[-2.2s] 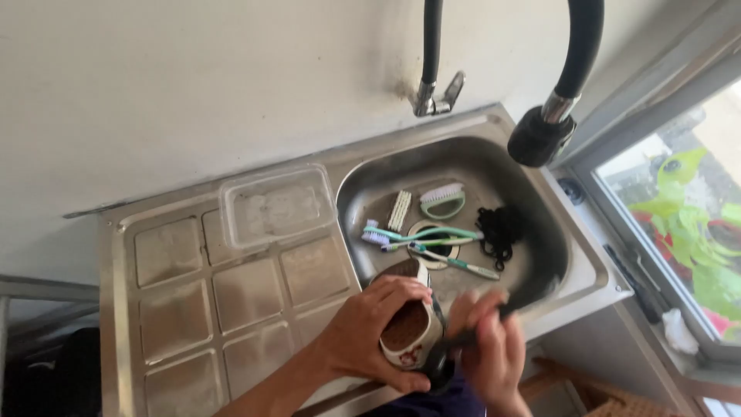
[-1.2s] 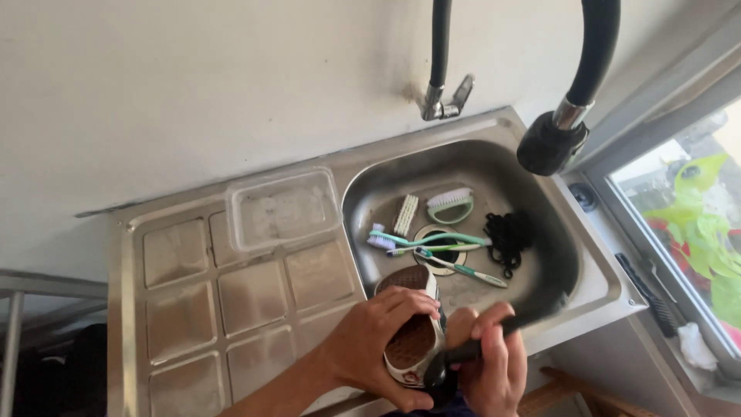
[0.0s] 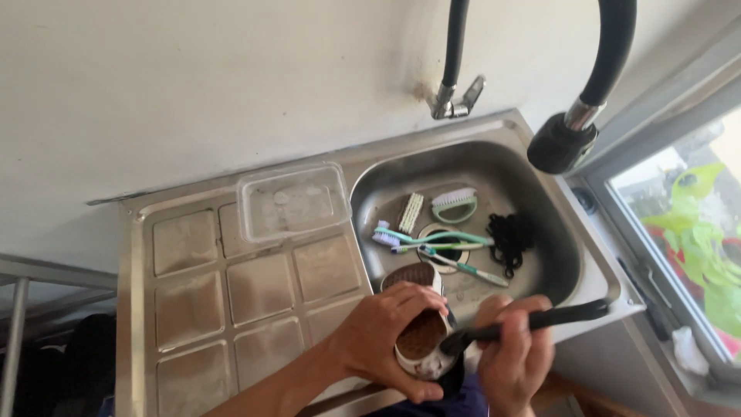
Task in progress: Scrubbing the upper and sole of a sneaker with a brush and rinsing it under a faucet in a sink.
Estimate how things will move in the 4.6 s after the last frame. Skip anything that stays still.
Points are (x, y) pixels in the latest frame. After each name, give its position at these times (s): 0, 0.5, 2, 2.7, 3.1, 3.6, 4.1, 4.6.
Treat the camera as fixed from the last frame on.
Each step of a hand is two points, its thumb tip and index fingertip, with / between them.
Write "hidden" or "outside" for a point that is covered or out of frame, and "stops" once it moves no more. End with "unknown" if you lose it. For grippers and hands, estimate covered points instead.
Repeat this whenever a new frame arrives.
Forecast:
black long-handled brush: (523, 323) (509, 341) (482, 307) (469, 341) (493, 332) (486, 343) (471, 347) (463, 365)
left hand: (437, 397)/(443, 314) (440, 406)/(447, 318) outside/(435, 303) outside/(432, 310) (417, 409)/(428, 305) (414, 412)/(430, 309) outside/(417, 310) outside/(413, 308)
right hand: (518, 310)/(504, 328) (503, 327)/(496, 355) (484, 293)/(482, 301) (472, 321)/(464, 322) (502, 316)/(496, 322) (497, 320)/(476, 338) (475, 332)/(468, 336) (466, 356)/(460, 354)

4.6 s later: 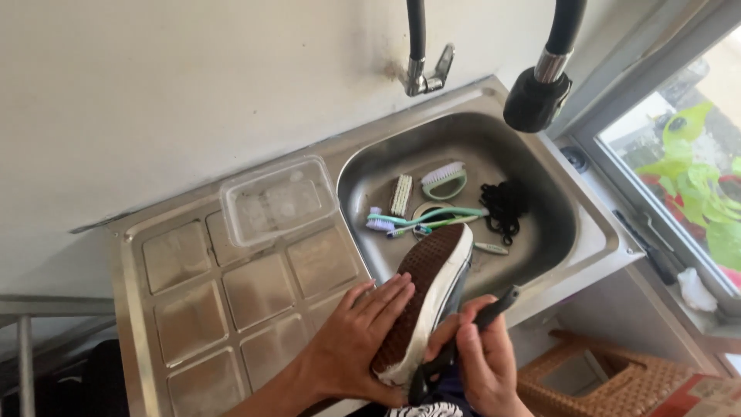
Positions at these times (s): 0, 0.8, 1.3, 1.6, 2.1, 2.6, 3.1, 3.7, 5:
black sneaker with white rim and brown sole: (426, 305) (425, 310) (424, 310) (424, 308) (426, 306) (423, 309) (424, 313) (409, 288) (495, 304)
black long-handled brush: (467, 335) (489, 296) (482, 297) (478, 322) (469, 318) (470, 319) (509, 258) (441, 262) (578, 254)
left hand: (411, 409)/(411, 287) (419, 394)/(411, 284) (414, 394)/(409, 285) (414, 398)/(413, 288) (414, 396)/(416, 287) (409, 394)/(412, 286) (395, 329)/(413, 289) (398, 285)/(389, 251) (537, 279)/(471, 282)
right hand: (468, 326)/(462, 324) (499, 279)/(490, 286) (490, 276)/(479, 288) (486, 302)/(470, 307) (474, 305)/(466, 303) (477, 303)/(463, 305) (525, 232)/(512, 235) (430, 272)/(426, 257) (566, 276)/(563, 268)

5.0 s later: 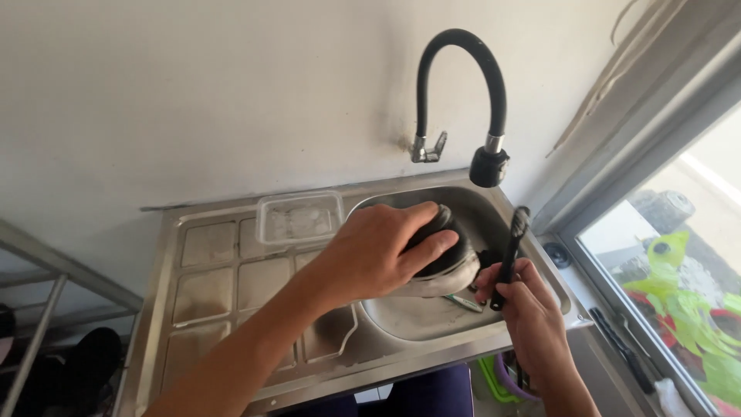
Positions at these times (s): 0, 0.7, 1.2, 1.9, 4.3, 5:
black sneaker with white rim and brown sole: (428, 257) (267, 266) (277, 276) (286, 276) (282, 286) (282, 290)
black long-handled brush: (508, 272) (352, 178) (368, 225) (382, 227) (380, 237) (372, 245)
left hand: (452, 238)/(417, 245) (298, 208)/(296, 225) (327, 231)/(317, 249) (319, 228)/(309, 247) (323, 232)/(320, 247) (327, 236)/(322, 251)
right hand: (500, 289)/(497, 282) (314, 180)/(345, 190) (334, 232)/(356, 239) (342, 235)/(354, 244) (350, 235)/(365, 245) (343, 248)/(360, 258)

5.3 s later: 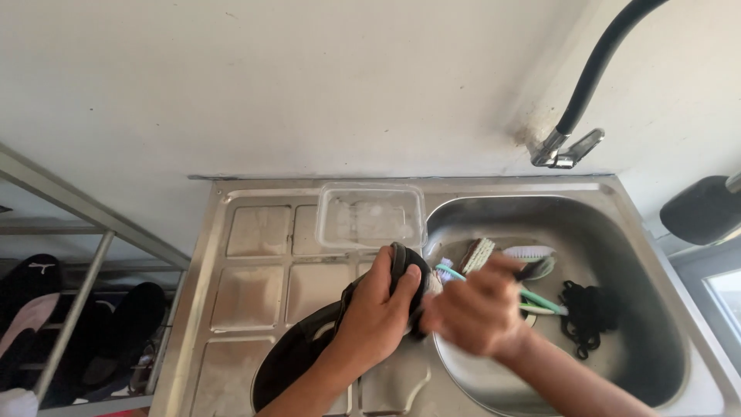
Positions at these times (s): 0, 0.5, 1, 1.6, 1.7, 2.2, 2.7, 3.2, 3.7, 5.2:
black sneaker with white rim and brown sole: (345, 330) (358, 338) (370, 332) (371, 325) (368, 326) (371, 326) (359, 329) (356, 329) (356, 330) (375, 339)
black long-handled brush: (483, 294) (493, 307) (518, 262) (506, 303) (532, 266) (527, 277) (494, 303) (503, 273) (510, 257) (506, 259)
left hand: (413, 265)/(402, 285) (434, 290)/(419, 305) (434, 290)/(426, 302) (424, 270)/(417, 286) (424, 270)/(413, 289) (422, 271)/(412, 290) (419, 267)/(408, 287) (423, 270)/(412, 290) (421, 271)/(411, 290) (443, 301)/(427, 314)
right hand: (438, 287)/(455, 300) (464, 301)/(473, 308) (476, 287)/(482, 296) (464, 301)/(482, 313) (475, 287)/(487, 293) (478, 277)/(493, 291) (461, 296)/(477, 314) (457, 278)/(469, 294) (464, 269)/(480, 282) (474, 258)/(486, 278)

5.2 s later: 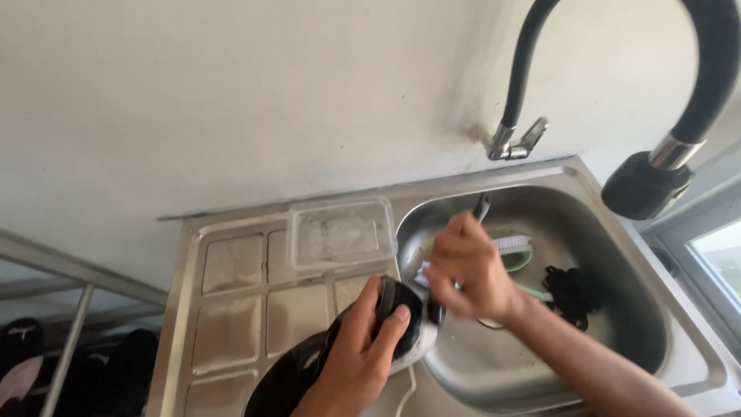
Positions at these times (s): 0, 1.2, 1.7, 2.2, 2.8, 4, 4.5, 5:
black sneaker with white rim and brown sole: (343, 353) (334, 348) (330, 347) (332, 346) (327, 341) (346, 351) (347, 352) (356, 353)
black long-handled brush: (460, 257) (460, 295) (448, 298) (451, 296) (433, 311) (482, 251) (481, 257) (476, 247)
left hand: (406, 306)/(393, 321) (384, 270)/(382, 288) (377, 265)/(376, 280) (374, 261)/(375, 275) (367, 260)/(365, 276) (389, 288)/(379, 302) (392, 285)/(381, 300) (408, 299)/(395, 314)
right hand: (427, 261)/(445, 278) (411, 297)/(428, 308) (412, 290)/(429, 313) (411, 296)/(416, 306) (388, 313)/(410, 323) (439, 269)/(457, 283) (437, 270)/(455, 288) (441, 257)/(463, 275)

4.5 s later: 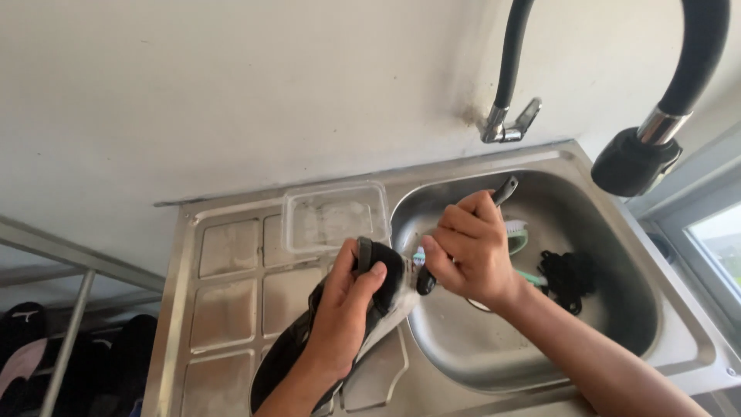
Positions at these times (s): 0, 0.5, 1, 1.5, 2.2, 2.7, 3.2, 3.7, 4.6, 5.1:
black sneaker with white rim and brown sole: (336, 328) (345, 329) (344, 323) (348, 317) (348, 318) (351, 328) (341, 322) (337, 326) (328, 333) (329, 331)
black long-handled brush: (467, 233) (462, 223) (466, 233) (465, 250) (449, 239) (466, 230) (479, 239) (474, 228) (465, 248) (464, 246)
left hand: (380, 263)/(370, 278) (397, 276)/(384, 291) (383, 262)/(371, 273) (371, 269)/(364, 271) (370, 271)/(364, 273) (397, 278)/(385, 288) (389, 258)/(381, 271) (389, 261)/(380, 276) (388, 293)/(368, 315) (393, 294)/(377, 311)
right hand: (423, 245)/(442, 264) (427, 232)/(450, 251) (429, 238)/(449, 257) (440, 239)/(451, 261) (428, 223)/(452, 255) (427, 236)/(452, 259) (426, 265)/(447, 278) (423, 242)/(448, 262) (432, 234)/(445, 270) (436, 234)/(450, 271)

